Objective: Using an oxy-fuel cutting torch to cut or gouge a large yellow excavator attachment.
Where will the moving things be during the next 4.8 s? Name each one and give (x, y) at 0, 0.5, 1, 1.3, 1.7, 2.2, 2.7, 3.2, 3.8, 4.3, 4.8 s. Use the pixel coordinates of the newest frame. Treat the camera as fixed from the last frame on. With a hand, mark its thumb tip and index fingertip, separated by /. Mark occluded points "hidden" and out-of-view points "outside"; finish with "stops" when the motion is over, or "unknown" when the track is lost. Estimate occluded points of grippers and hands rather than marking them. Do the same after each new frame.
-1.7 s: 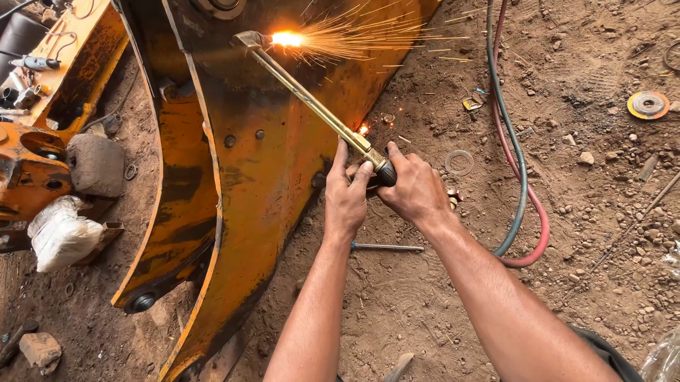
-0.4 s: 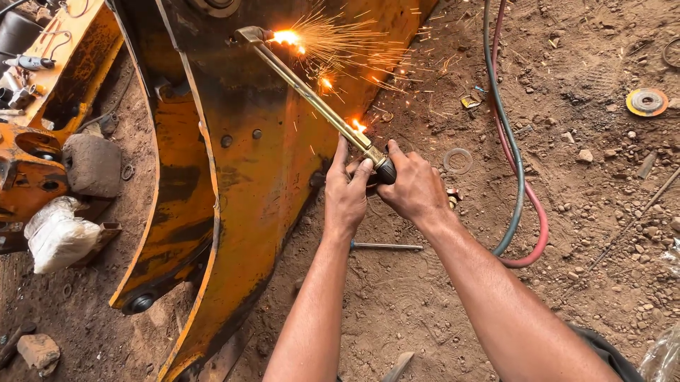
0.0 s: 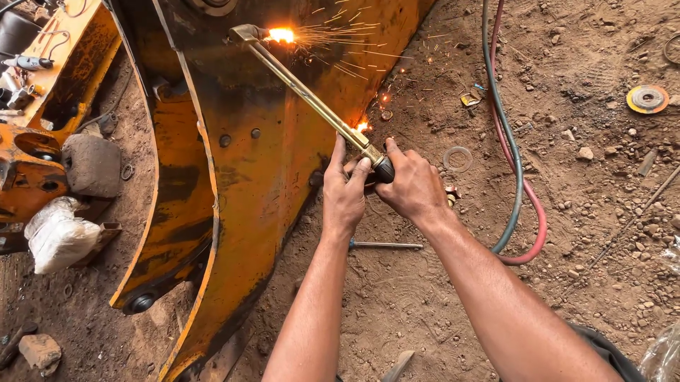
brass oxy-fuel cutting torch: (328, 115) (330, 114) (331, 115) (334, 118) (337, 119) (344, 114) stops
left hand: (366, 160)/(338, 131) (367, 161)/(338, 132) (368, 161)/(337, 133) (369, 161)/(339, 133) (372, 163)/(342, 133) (393, 190)/(376, 157) (394, 197)/(379, 162) (393, 196)/(378, 162) stops

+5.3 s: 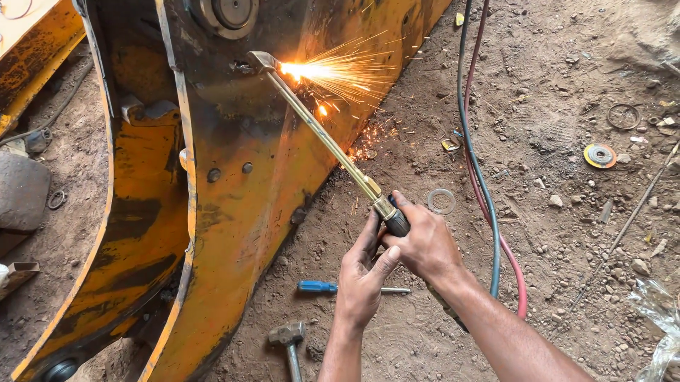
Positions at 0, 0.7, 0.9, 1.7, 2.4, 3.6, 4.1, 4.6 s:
brass oxy-fuel cutting torch: (344, 159) (343, 157) (343, 156) (348, 156) (356, 143) (361, 141) stops
left hand: (400, 250)/(380, 210) (400, 249)/(378, 209) (399, 248)/(378, 210) (405, 247)/(381, 206) (417, 248)/(393, 207) stops
right hand: (386, 237)/(400, 190) (386, 235)/(401, 188) (388, 236)/(401, 187) (390, 235)/(403, 189) (401, 224)/(399, 197) (409, 222)/(407, 209) stops

